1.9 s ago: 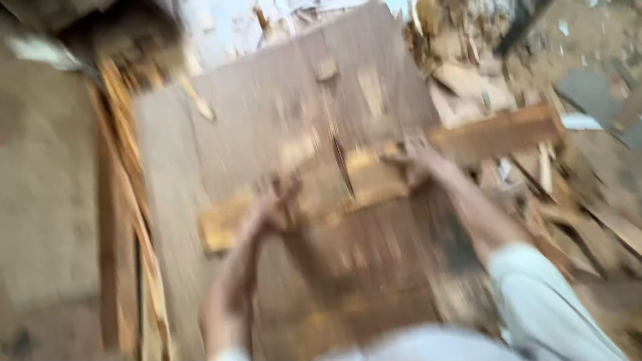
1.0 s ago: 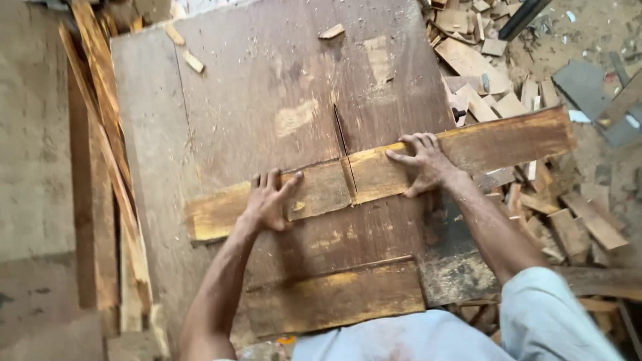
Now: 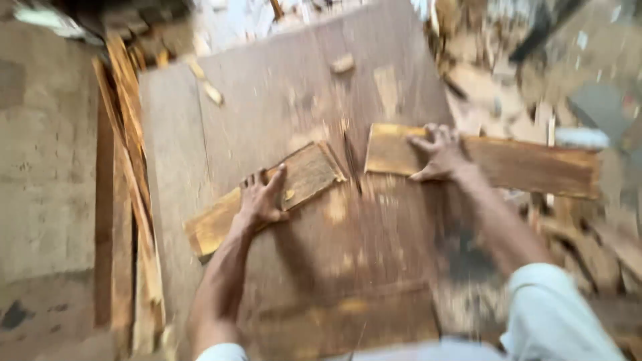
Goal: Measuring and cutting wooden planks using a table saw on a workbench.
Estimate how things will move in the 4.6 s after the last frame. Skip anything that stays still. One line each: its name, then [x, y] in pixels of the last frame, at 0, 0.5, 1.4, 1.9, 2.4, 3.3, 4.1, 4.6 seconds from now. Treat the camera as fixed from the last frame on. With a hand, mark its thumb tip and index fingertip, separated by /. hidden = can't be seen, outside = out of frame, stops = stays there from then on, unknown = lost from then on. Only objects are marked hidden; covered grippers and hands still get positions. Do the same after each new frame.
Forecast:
short plank with yellow spot: [266, 199] [325, 300] [324, 248] [322, 237] [303, 230] [289, 220] [285, 207] [287, 204]
long dark brown plank: [481, 160] [438, 211] [408, 212] [417, 208] [398, 212] [382, 201] [379, 189] [378, 184]
short golden brown plank: [333, 162] [416, 284] [338, 312] stops
left hand: [285, 217]/[282, 165] [360, 278]/[328, 241] [252, 249]/[246, 258] [261, 244]/[247, 255] [254, 238]/[229, 244] [313, 245]/[328, 196] [311, 231]/[325, 182] [308, 218]/[319, 176]
right hand: [414, 181]/[405, 135] [417, 250]/[386, 200] [397, 268]/[367, 216] [400, 256]/[369, 203] [406, 236]/[390, 195] [401, 226]/[380, 185] [398, 212]/[378, 172] [396, 202]/[378, 164]

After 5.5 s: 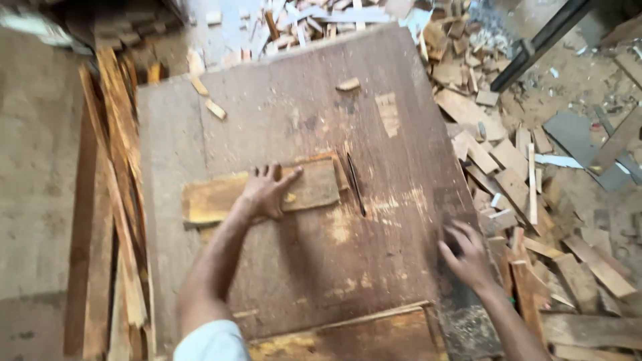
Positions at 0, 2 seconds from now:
short plank with yellow spot: [263, 193] [308, 290]
left hand: [283, 220]/[301, 167] outside/[226, 335]
right hand: [443, 245]/[449, 227] [310, 263]/[307, 249]

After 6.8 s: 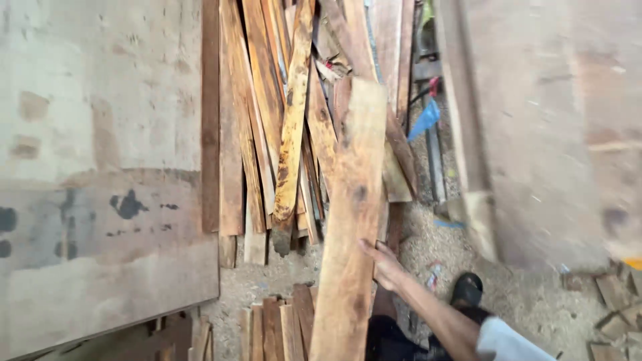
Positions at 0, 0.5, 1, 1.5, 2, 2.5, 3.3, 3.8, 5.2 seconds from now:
short plank with yellow spot: hidden outside outside outside outside [635, 57] outside outside outside
long plank with dark knot: [351, 221] [545, 156] [629, 84] outside outside outside outside outside outside
right hand: [364, 239]/[355, 239] [475, 248]/[461, 231] outside outside outside outside outside outside outside

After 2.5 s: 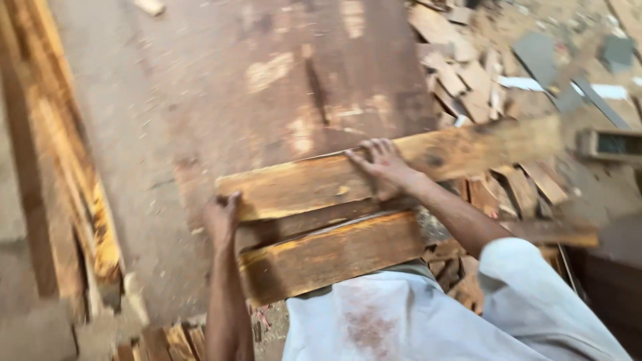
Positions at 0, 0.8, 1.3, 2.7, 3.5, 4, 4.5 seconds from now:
short plank with yellow spot: [301, 188] [272, 177] [263, 179] [251, 168] [351, 284] stops
long plank with dark knot: [421, 160] [390, 146] [378, 145] [366, 132] [352, 130] [350, 150] [347, 139]
left hand: [238, 192]/[230, 202] [331, 201]/[321, 141] [309, 200]/[321, 145] [303, 189]/[308, 134] [336, 207]/[300, 139] [309, 195]/[280, 136] [304, 194]/[274, 130]
right hand: [376, 199]/[348, 150] [403, 179]/[390, 128] [405, 177]/[389, 124] [396, 162]/[379, 109] [393, 153]/[376, 105] [391, 172]/[375, 122] [389, 167]/[370, 116]

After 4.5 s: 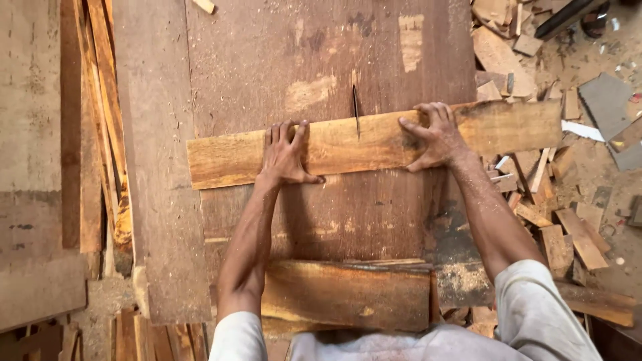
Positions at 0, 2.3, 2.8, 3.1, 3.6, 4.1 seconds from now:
long plank with dark knot: [373, 142] [504, 339] [489, 303] [489, 235] hidden hidden
short pale plank: hidden hidden hidden hidden [359, 257] [395, 231]
right hand: [409, 177]/[400, 123] [502, 320]/[526, 314] [480, 281]/[509, 274] [470, 278]/[481, 274] [465, 306]/[460, 304] [374, 318]/[378, 306]

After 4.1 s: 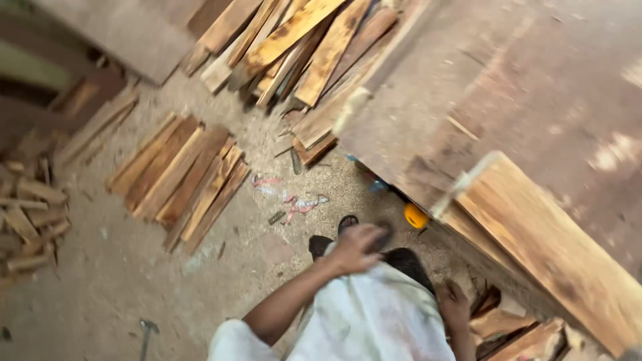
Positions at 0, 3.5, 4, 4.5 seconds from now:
long yellow plank: hidden [314, 141] [346, 56] [532, 226]
right hand: [441, 289]/[446, 284] [314, 139]/[325, 158] [289, 148]/[294, 143] [452, 211]/[462, 200]

